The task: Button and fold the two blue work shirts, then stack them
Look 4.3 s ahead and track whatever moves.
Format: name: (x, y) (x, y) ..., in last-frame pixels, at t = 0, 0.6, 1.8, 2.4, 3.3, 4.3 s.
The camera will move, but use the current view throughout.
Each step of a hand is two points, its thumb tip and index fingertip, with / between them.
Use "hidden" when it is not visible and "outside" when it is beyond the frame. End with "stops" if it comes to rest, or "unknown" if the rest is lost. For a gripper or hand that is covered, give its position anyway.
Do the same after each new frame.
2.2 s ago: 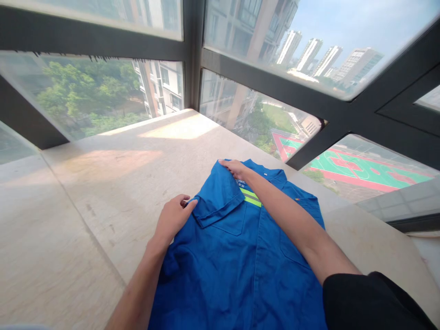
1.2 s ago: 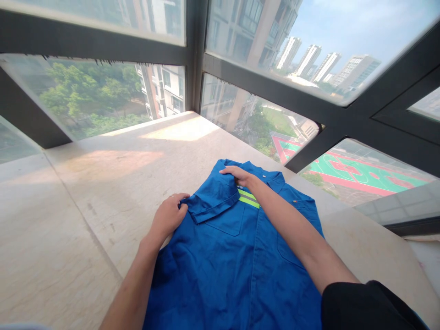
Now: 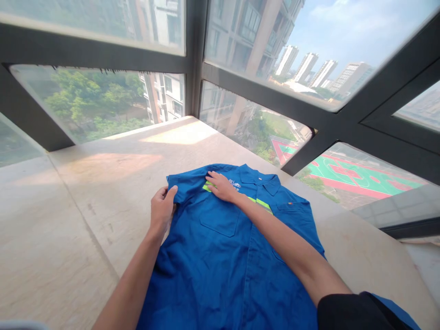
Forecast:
right hand: (209, 186)/(205, 177) (207, 186)/(208, 175) (208, 181)/(207, 171) (205, 179)/(207, 169) unknown

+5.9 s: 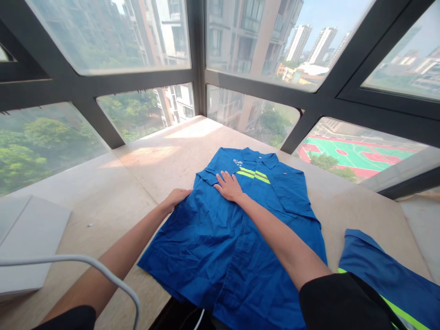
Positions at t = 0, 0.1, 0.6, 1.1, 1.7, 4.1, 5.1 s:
bright blue work shirt: (237, 229) (237, 229) (240, 229) (242, 228) (243, 228) (237, 218) (244, 210)
left hand: (199, 188)/(191, 198) (202, 188)/(193, 195) (201, 198)/(197, 202) (206, 196)/(201, 198) (189, 192)/(188, 196) unknown

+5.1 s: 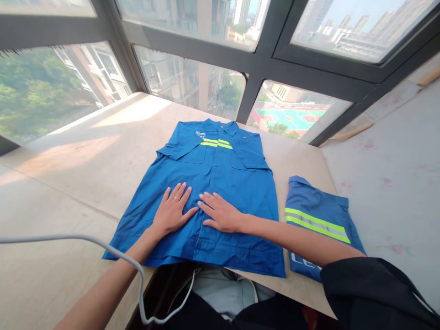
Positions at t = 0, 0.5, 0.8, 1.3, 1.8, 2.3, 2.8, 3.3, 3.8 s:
bright blue work shirt: (206, 188) (207, 186) (208, 188) (211, 191) (211, 190) (212, 192) (212, 195) (212, 193) (222, 194)
left hand: (196, 209)/(191, 188) (196, 207)/(191, 187) (196, 207)/(191, 187) (196, 217)/(193, 201) (194, 228)/(197, 207) (191, 225)/(194, 206) (226, 252)/(223, 237) (232, 261)/(231, 260) (235, 238)/(235, 238)
right hand: (203, 222)/(198, 202) (232, 231)/(226, 213) (225, 276)/(219, 237) (232, 276)/(228, 242) (260, 266)/(249, 251) (268, 265)/(263, 265) (271, 277)/(264, 271) (277, 286)/(265, 269) (296, 264)/(284, 247)

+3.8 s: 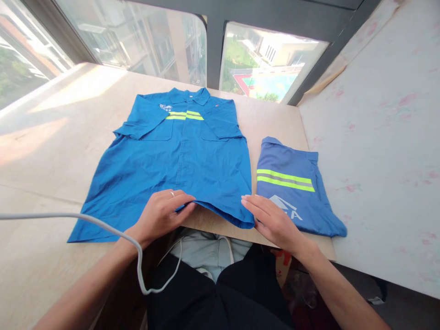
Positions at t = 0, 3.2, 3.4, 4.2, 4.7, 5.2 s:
bright blue work shirt: (175, 160) (156, 209) (128, 210) (174, 154) (179, 159) (181, 156)
right hand: (256, 215)/(241, 201) (322, 175)/(307, 170) (293, 147)/(286, 147) (231, 90)/(234, 100) (229, 105)/(231, 112) (229, 106)/(230, 109)

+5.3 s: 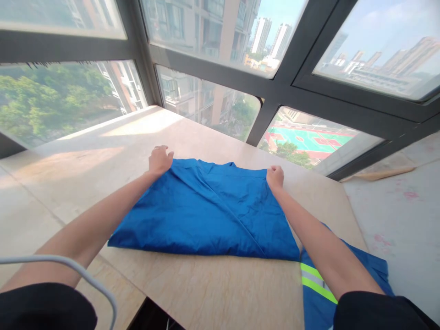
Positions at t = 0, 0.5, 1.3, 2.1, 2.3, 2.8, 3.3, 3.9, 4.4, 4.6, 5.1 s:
left hand: (171, 153)/(169, 149) (201, 174)/(195, 163) (196, 172)/(190, 163) stops
right hand: (269, 169)/(269, 168) (233, 180)/(233, 175) (240, 179)/(241, 181) (261, 176)/(260, 178) (265, 187)/(265, 187) (264, 193)/(264, 195) (273, 191)/(273, 193) (267, 200)/(271, 199) (278, 204)/(280, 210) (280, 203)/(282, 208) (276, 210)/(280, 211)

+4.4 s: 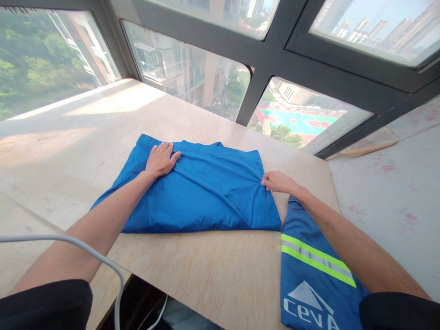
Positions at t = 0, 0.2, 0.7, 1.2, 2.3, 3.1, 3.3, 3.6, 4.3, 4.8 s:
right hand: (264, 183)/(265, 189) (266, 182)/(267, 186) (262, 189)/(266, 189) (261, 223)/(258, 223) (259, 225)/(259, 227) (266, 219)/(268, 223) (268, 222)/(270, 225) (272, 218)/(273, 221) (282, 227)/(281, 231) (274, 231)/(274, 227)

